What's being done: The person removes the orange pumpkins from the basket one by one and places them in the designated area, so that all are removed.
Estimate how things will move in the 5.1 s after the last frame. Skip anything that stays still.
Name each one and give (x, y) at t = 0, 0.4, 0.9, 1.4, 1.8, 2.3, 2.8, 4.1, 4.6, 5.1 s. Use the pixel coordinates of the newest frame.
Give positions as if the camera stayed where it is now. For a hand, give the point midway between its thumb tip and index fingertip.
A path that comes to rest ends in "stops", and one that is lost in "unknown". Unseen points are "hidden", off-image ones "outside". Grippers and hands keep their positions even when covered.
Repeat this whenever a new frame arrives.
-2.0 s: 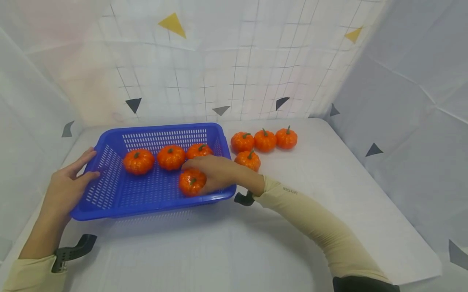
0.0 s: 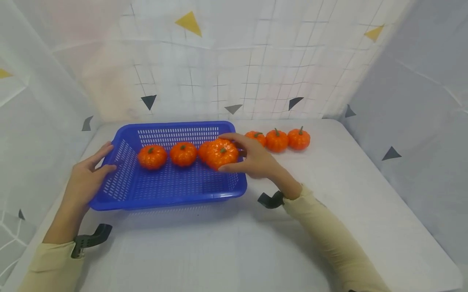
small orange pumpkin: (222, 155) (235, 150) (254, 145) (270, 141) (277, 140) (284, 146) (286, 151) (284, 159) stops
right hand: (224, 153) (238, 148) (258, 143) (272, 139) (279, 138) (285, 144) (290, 148) (288, 156) stops

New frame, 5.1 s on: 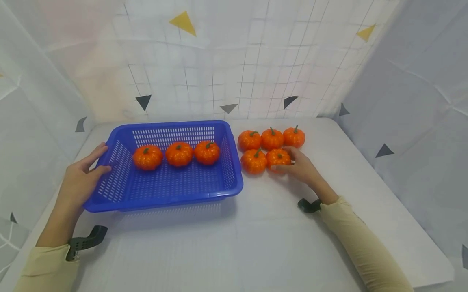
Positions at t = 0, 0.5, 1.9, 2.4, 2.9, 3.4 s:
right hand: (282, 158) (285, 155) (224, 134) (201, 136) (199, 143) (203, 149)

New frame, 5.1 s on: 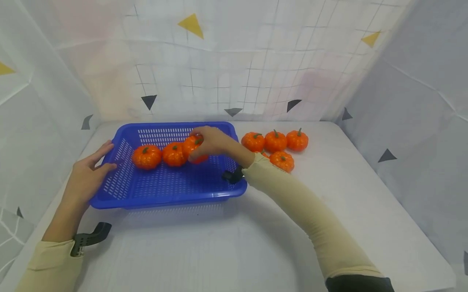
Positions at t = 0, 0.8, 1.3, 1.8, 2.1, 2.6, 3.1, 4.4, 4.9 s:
small orange pumpkin: (196, 150) (200, 142) (205, 140) (214, 141) (220, 144) (228, 144) (241, 140) (274, 135) (282, 136)
right hand: (194, 147) (199, 140) (203, 139) (213, 139) (217, 142) (226, 142) (239, 137) (273, 132) (281, 133)

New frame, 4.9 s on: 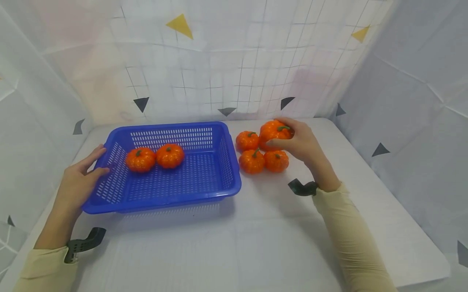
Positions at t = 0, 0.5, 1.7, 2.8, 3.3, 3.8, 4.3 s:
small orange pumpkin: (275, 134) (284, 135) (299, 141) (301, 150) (300, 155) stops
right hand: (274, 131) (283, 131) (300, 135) (302, 146) (302, 150) (301, 152) (303, 149)

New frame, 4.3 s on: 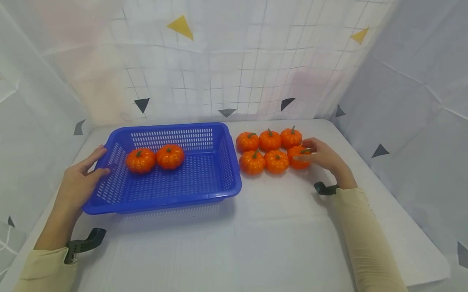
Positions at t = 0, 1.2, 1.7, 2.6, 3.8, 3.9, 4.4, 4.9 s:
right hand: (303, 150) (248, 108) (206, 109) (174, 129) (170, 150) (170, 151) (170, 155) (169, 157)

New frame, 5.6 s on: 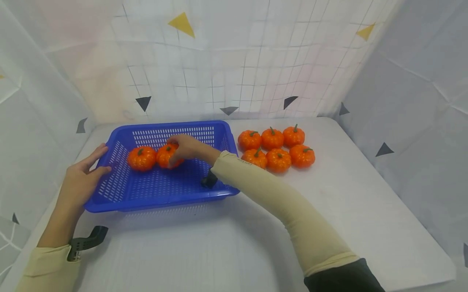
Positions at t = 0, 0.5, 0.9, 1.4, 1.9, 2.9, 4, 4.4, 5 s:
small orange pumpkin: (170, 157) (169, 155) (168, 154) (167, 151) (166, 146) (173, 141) (194, 138) (207, 141) (222, 145)
right hand: (172, 154) (171, 154) (171, 152) (169, 148) (168, 144) (175, 140) (197, 136) (207, 138) (225, 143)

